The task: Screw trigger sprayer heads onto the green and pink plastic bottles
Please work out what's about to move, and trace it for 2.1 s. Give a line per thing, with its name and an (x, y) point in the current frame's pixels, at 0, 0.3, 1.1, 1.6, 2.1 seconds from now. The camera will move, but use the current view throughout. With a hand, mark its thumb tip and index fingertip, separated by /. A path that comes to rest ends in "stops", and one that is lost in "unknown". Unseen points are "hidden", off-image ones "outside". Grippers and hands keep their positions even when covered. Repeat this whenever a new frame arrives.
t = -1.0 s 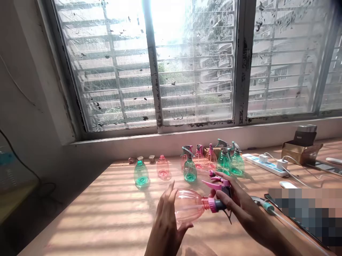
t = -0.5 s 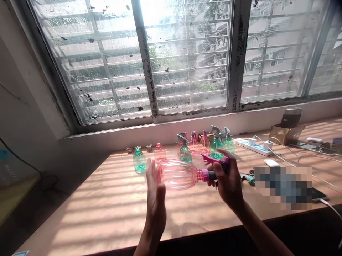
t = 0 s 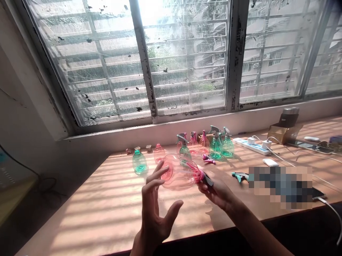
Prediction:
pink spray bottle with pink trigger head: (183, 175) (183, 176) (176, 183) (181, 192) (181, 183)
left hand: (177, 196)/(165, 180) (165, 179)/(158, 160) (175, 191)/(165, 172) (155, 168)/(168, 169) (180, 187)/(172, 180)
right hand: (198, 161)/(201, 174) (218, 170)/(223, 163) (201, 167)/(197, 171) (208, 192)/(208, 181) (204, 159)/(196, 173)

